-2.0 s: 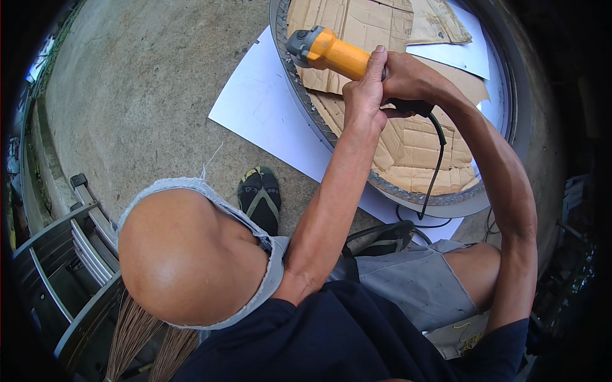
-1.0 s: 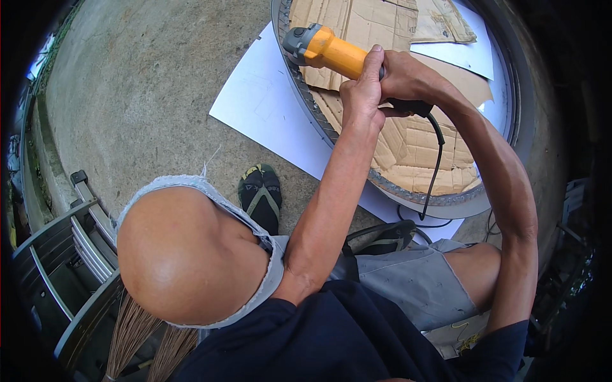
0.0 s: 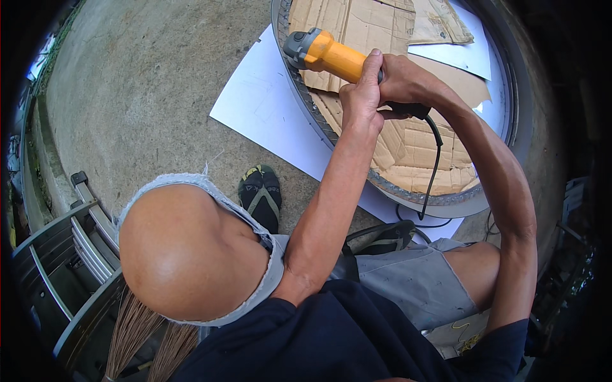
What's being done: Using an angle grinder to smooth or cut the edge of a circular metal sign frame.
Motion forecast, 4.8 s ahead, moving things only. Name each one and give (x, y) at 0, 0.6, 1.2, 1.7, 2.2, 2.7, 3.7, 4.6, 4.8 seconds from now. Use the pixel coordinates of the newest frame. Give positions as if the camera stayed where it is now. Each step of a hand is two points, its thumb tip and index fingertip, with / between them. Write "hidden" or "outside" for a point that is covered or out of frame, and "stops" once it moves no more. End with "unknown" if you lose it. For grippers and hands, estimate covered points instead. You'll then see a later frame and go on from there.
orange corded angle grinder: (338, 59) (342, 57) (337, 55) (337, 58) (338, 57) (335, 58) (374, 58) (411, 52) (416, 53)
left hand: (375, 52)/(379, 68) (378, 50)/(384, 66) (375, 47)/(380, 60) (370, 50)/(376, 63) (373, 48)/(380, 61) (375, 50)/(381, 63) (415, 63)/(409, 72) (450, 70)/(442, 77) (454, 61)/(447, 76)
right hand: (368, 96)/(376, 83) (370, 94)/(378, 76) (368, 91)/(377, 73) (362, 91)/(374, 78) (366, 90)/(375, 76) (369, 94)/(377, 78) (398, 104)/(401, 78) (423, 107)/(429, 86) (424, 98)/(437, 78)

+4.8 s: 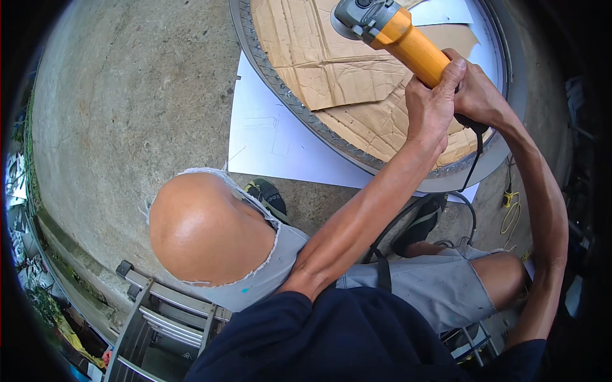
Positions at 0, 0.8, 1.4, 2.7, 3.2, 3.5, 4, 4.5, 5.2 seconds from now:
orange corded angle grinder: (413, 48) (356, 66) (344, 92) (337, 86) (336, 86) (336, 85) (337, 79) (332, 76) (332, 76)
left hand: (460, 60)/(449, 64) (402, 65)/(397, 67) (386, 78)/(388, 88) (377, 75)/(381, 83) (377, 73)/(379, 79) (376, 70)/(379, 76) (383, 68)/(383, 75) (375, 67)/(375, 75) (377, 67)/(375, 73)
right hand: (434, 96)/(438, 63) (392, 109)/(389, 78) (388, 125)/(391, 104) (380, 113)/(384, 98) (377, 116)/(381, 96) (378, 114)/(379, 93) (378, 107)/(378, 90) (369, 103)/(370, 87) (371, 104)/(375, 88)

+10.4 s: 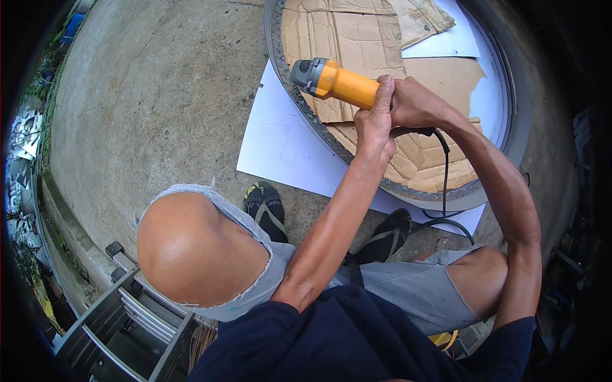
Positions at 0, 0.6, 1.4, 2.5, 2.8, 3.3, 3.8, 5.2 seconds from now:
left hand: (386, 77)/(388, 88) (381, 78)/(383, 86) (380, 78)/(385, 86) (379, 77)/(385, 84) (374, 75)/(384, 82) (371, 72)/(380, 80) (378, 78)/(380, 86) (374, 79)/(381, 85)

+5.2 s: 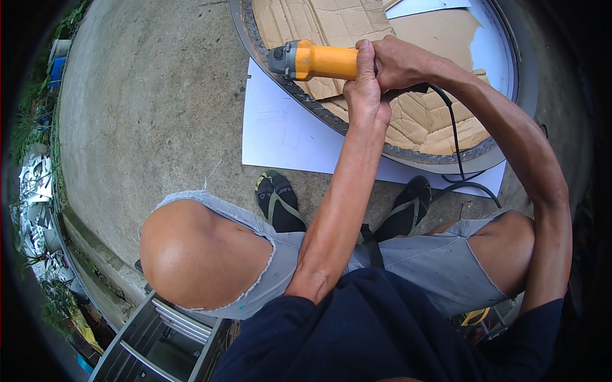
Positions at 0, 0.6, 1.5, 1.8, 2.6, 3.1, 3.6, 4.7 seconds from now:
orange corded angle grinder: (326, 62) (331, 67) (333, 68) (327, 49) (317, 48) (318, 50) (316, 49) (318, 54)
left hand: (358, 45)/(370, 50) (368, 47)/(375, 53) (362, 45)/(376, 51) (360, 32)/(371, 41) (353, 31)/(362, 44) (353, 31)/(363, 43) (350, 29)/(360, 41) (346, 31)/(362, 39)
right hand: (372, 81)/(370, 63) (377, 86)/(377, 70) (383, 89)/(383, 77) (370, 72)/(372, 59) (357, 66)/(363, 56) (360, 67)/(365, 56) (360, 66)/(363, 55) (364, 71)/(368, 58)

